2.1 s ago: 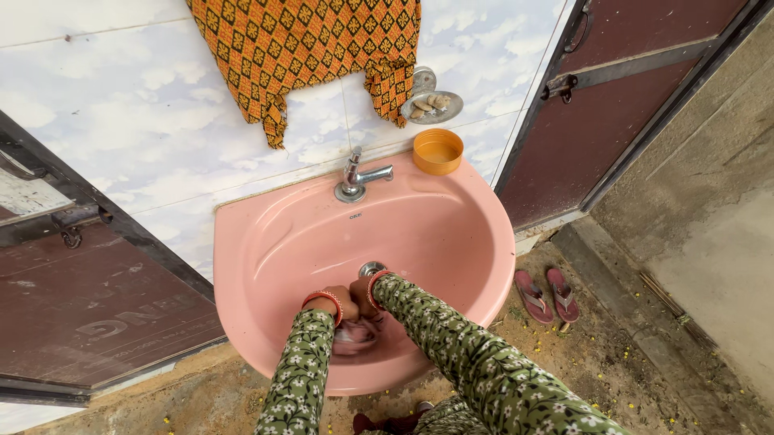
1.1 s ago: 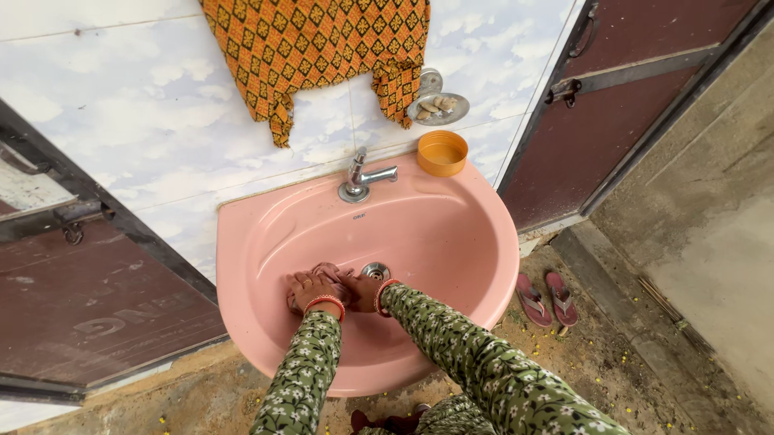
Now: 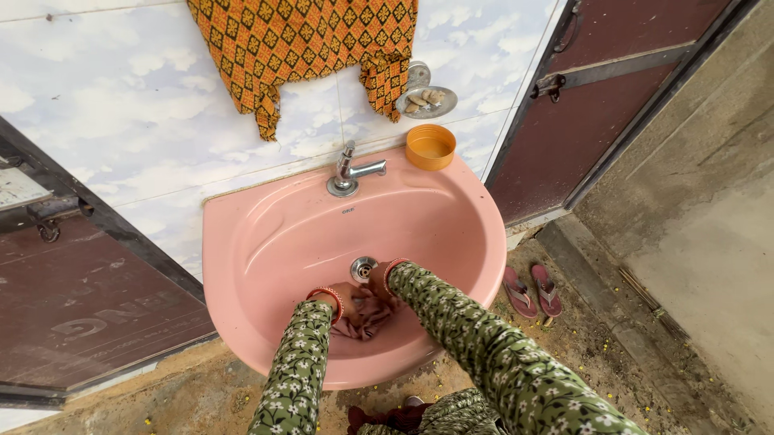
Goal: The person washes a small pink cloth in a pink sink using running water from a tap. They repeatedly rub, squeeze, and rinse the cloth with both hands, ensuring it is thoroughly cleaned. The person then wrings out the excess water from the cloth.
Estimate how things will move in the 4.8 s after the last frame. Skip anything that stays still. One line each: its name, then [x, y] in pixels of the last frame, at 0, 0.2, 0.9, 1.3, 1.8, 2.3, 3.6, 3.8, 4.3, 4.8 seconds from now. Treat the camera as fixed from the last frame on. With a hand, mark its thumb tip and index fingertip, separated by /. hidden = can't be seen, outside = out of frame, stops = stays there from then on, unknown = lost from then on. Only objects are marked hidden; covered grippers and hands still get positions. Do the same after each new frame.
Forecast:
small pink cloth: [366, 314] [375, 318] [369, 299] [364, 275] [358, 272] [358, 281] [351, 302] [346, 291] [332, 275] [330, 274]
left hand: [357, 328]/[364, 298] [366, 331]/[374, 303] [356, 309]/[357, 290] [355, 291]/[354, 265] [347, 275]/[347, 260] [355, 302]/[354, 275] [352, 298]/[341, 290] [343, 302]/[336, 285] [321, 261]/[320, 257] [330, 287]/[322, 254]
right hand: [397, 312]/[388, 298] [407, 315]/[401, 299] [369, 284]/[382, 282] [376, 278]/[367, 262] [369, 286]/[365, 254] [363, 304]/[367, 284] [354, 310]/[350, 286] [350, 306]/[346, 271] [340, 270]/[336, 250] [340, 301]/[335, 260]

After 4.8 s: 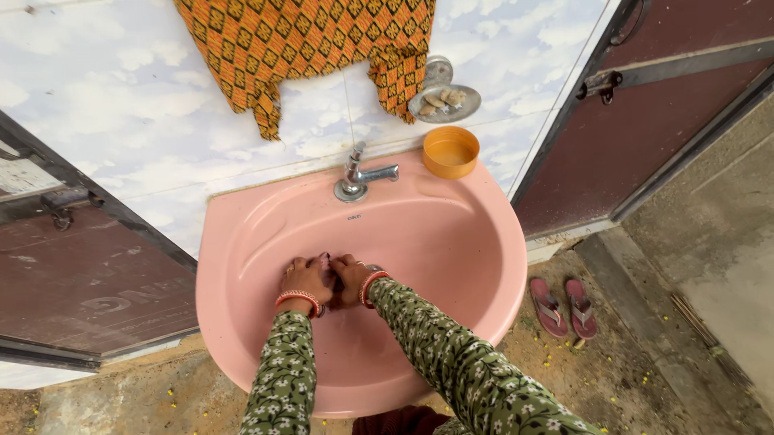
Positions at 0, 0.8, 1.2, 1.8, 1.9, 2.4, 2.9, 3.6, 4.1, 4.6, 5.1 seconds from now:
small pink cloth: [329, 277] [330, 277] [331, 276] [339, 306] [339, 310] [331, 304] [328, 285] [333, 308] [331, 314] [322, 283] [317, 275]
left hand: [326, 292]/[322, 256] [319, 301]/[323, 268] [316, 301]/[324, 264] [324, 321]/[328, 288] [324, 325]/[327, 294] [321, 304]/[321, 284] [321, 296]/[315, 261] [325, 324]/[317, 289] [325, 327]/[315, 304] [314, 292]/[306, 276] [304, 277]/[297, 267]
right hand: [336, 306]/[336, 262] [346, 297]/[332, 263] [348, 304]/[336, 261] [358, 320]/[345, 295] [358, 324]/[354, 308] [347, 318]/[336, 286] [338, 296]/[327, 259] [351, 312]/[333, 297] [348, 309]/[331, 298] [327, 289]/[317, 258] [323, 290]/[321, 252]

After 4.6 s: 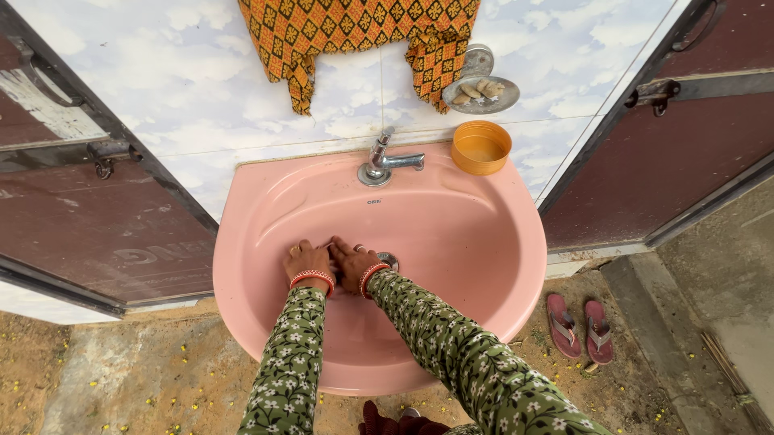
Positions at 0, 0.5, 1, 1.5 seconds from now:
left hand: [326, 276]/[320, 259] [318, 259]/[312, 249] [325, 271]/[319, 253] [327, 290]/[326, 257]
right hand: [339, 274]/[333, 242] [335, 275]/[338, 237] [335, 294]/[334, 245] [360, 294]/[337, 267]

